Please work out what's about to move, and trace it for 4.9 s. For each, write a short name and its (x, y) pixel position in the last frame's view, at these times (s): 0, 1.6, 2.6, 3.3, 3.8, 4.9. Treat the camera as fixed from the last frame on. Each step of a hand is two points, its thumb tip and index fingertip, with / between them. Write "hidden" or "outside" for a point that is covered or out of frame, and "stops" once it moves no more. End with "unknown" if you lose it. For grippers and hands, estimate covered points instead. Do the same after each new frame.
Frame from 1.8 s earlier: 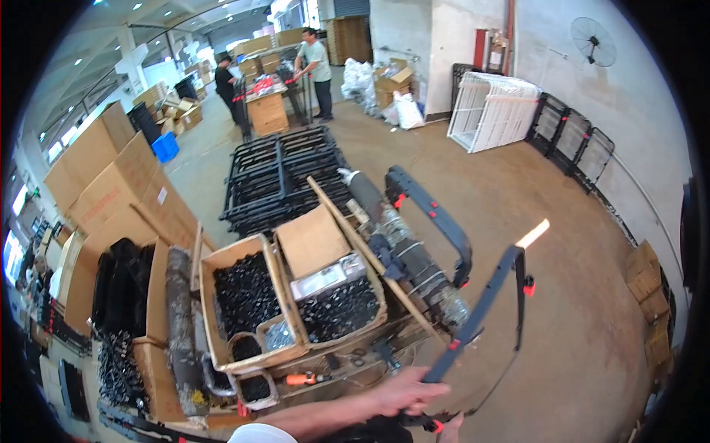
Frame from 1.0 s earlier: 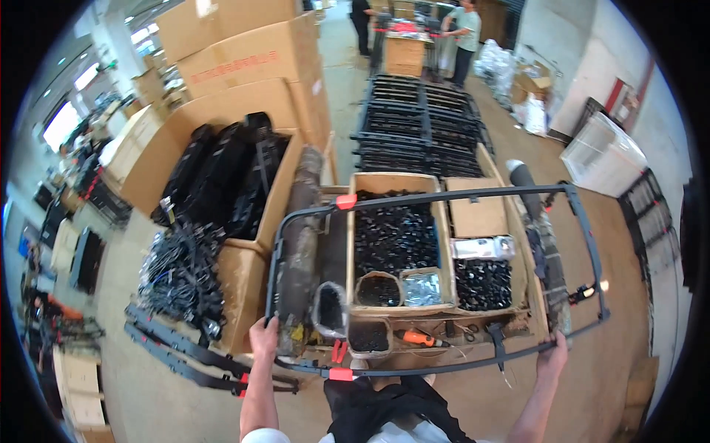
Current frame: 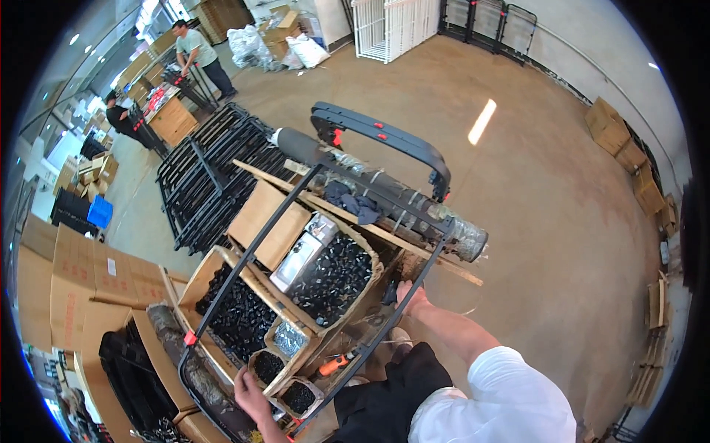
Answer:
black pneumatic drill with air hose: (394, 292) (471, 222) (424, 174) (310, 124) (304, 124) (304, 134)
left hand: (246, 374)/(246, 369) (471, 207)/(475, 211) (403, 168)/(411, 162) (307, 111)/(314, 115) (303, 113)/(311, 117) (252, 273)/(263, 267)
right hand: (401, 304)/(404, 291) (465, 242)/(475, 235) (423, 196)/(435, 202) (317, 137)/(325, 140) (313, 138)/(321, 140) (313, 145)/(320, 145)

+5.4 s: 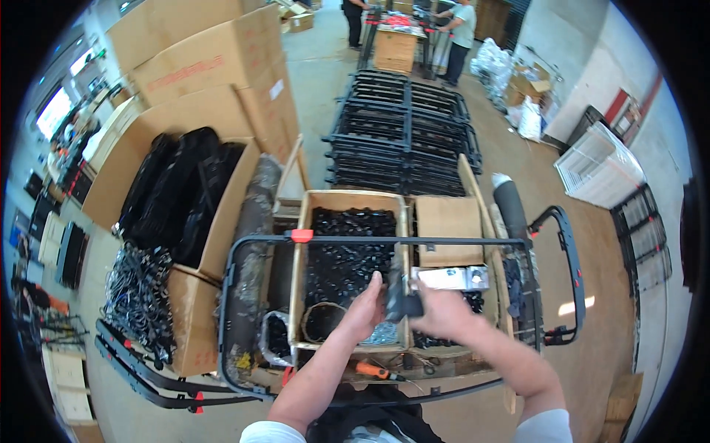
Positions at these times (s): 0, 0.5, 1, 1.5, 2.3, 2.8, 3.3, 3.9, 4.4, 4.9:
black pneumatic drill with air hose: (401, 299) (296, 297) (299, 296) (300, 292) (300, 288) (299, 291) (307, 294) (312, 291) (313, 287) (315, 284)
left hand: (381, 279)/(398, 291) (293, 284)/(292, 294) (296, 282)/(294, 292) (298, 277)/(295, 287) (302, 272)/(291, 279) (303, 278)/(288, 283) (309, 284)/(293, 289) (315, 280)/(298, 283) (317, 277)/(299, 278) (318, 272)/(299, 274)
right hand: (416, 318)/(418, 282) (304, 321)/(305, 289) (307, 320)/(309, 288) (309, 316)/(311, 282) (307, 309)/(306, 288) (306, 314)/(306, 293) (313, 322)/(316, 294) (320, 317)/(326, 286) (321, 314)/(325, 281) (321, 310)/(325, 277)

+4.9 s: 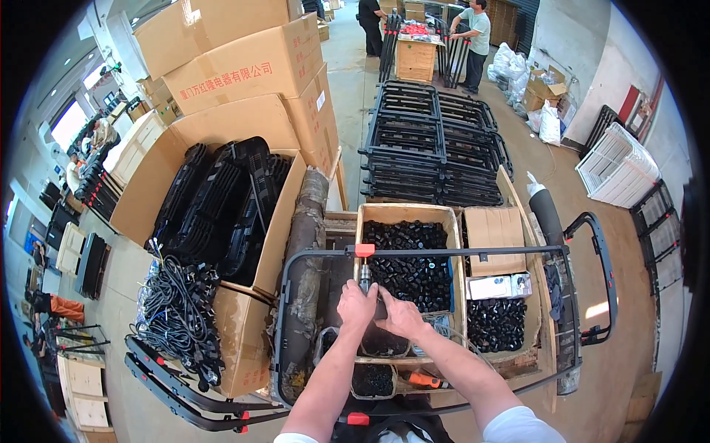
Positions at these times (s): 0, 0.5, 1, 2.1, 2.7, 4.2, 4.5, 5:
black pneumatic drill with air hose: (372, 298) (371, 300) (372, 303) outside (351, 436) (348, 433) (355, 437) (361, 433)
left hand: (375, 286)/(355, 288) (375, 290)/(356, 291) (377, 294)/(356, 294) outside (352, 434)/(348, 435) (350, 431)/(347, 432) (358, 436)/(356, 437) (364, 432)/(360, 434)
right hand: (378, 324)/(382, 291) (378, 324)/(378, 303) (379, 329)/(378, 306) outside outside/(361, 439) outside/(356, 442) outside outside/(373, 437)

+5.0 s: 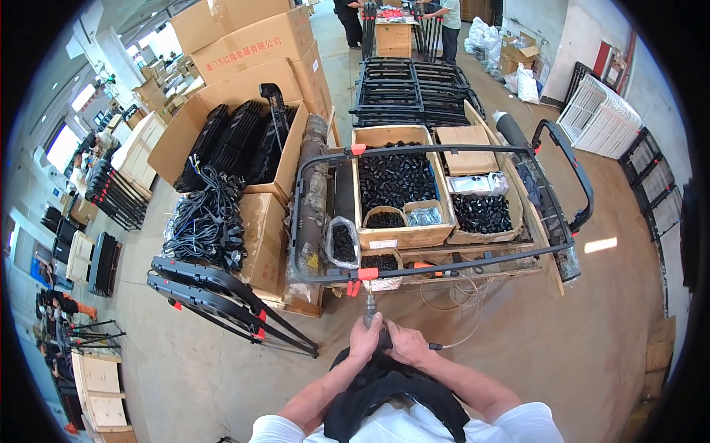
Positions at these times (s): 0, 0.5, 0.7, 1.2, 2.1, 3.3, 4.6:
black pneumatic drill with air hose: (376, 326) (378, 321) (378, 318) (379, 322) (434, 335) (512, 261) (512, 261)
left hand: (378, 315)/(375, 323) (380, 310)/(376, 318) (380, 308)/(375, 315) (380, 311)/(379, 319) (424, 320)/(421, 320) (493, 201)/(491, 201) (520, 153)/(525, 151)
right hand: (388, 352)/(388, 322) (388, 347)/(389, 314) (389, 345)/(389, 313) (390, 346)/(386, 325) (434, 354)/(446, 331) (503, 228)/(505, 230) (550, 240)/(550, 234)

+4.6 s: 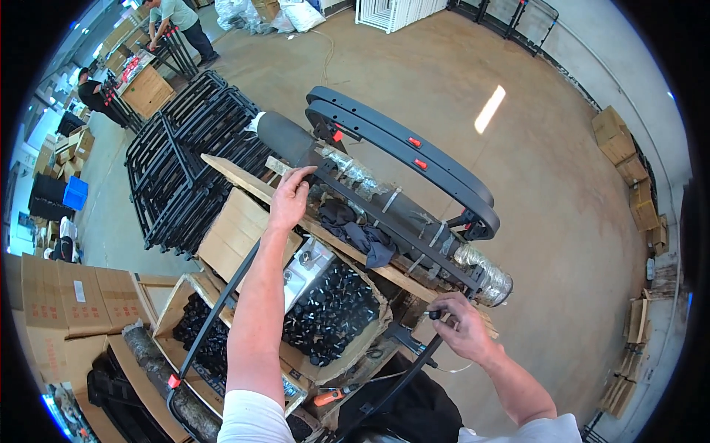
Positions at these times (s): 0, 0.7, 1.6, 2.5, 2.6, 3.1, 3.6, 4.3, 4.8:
black metal U-shaped frame with red clips: (322, 316) (322, 316) (322, 316) (322, 316) (322, 316) (322, 316) (322, 316) (298, 348) (293, 357)
small black plastic cap: (435, 315) (477, 299) (475, 294) hidden hidden hidden hidden hidden hidden
left hand: (310, 181)/(315, 168) (308, 174)/(310, 164) (305, 173)/(305, 163) (311, 176)/(312, 165) (309, 175)/(311, 163) (327, 180)/(308, 152) (312, 166)/(294, 161) (314, 401)/(314, 395) (341, 434)/(339, 432)
right hand: (437, 324)/(434, 310) (480, 309)/(480, 293) (468, 302)/(487, 286) (496, 301)/(499, 298) (492, 303)/(495, 301) (470, 299)/(487, 296) (473, 293)/(490, 300) (311, 161)/(315, 161) (327, 158)/(330, 155)

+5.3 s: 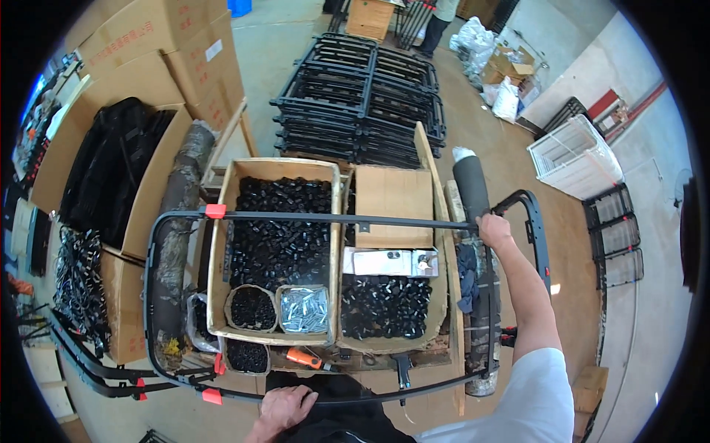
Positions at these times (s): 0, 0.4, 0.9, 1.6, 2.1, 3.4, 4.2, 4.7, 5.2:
black metal U-shaped frame with red clips: (324, 308) (323, 306) (325, 308) (314, 310) (326, 287) (307, 295) stops
black power cord: hidden hidden hidden hidden hidden (135, 289) (228, 395) (247, 425) outside
left hand: (316, 397)/(308, 396) (317, 394)/(307, 396) (319, 394)/(309, 394) (321, 389)/(312, 390) (259, 359)/(254, 354) (137, 311)/(155, 311) (217, 401)/(230, 417) outside outside
right hand: (480, 224)/(487, 227) (481, 229)/(493, 228) (482, 226)/(493, 223) (486, 217)/(495, 223) (483, 215)/(493, 221) (305, 270)/(303, 267) (271, 281)/(246, 294) (365, 290)/(339, 313) outside

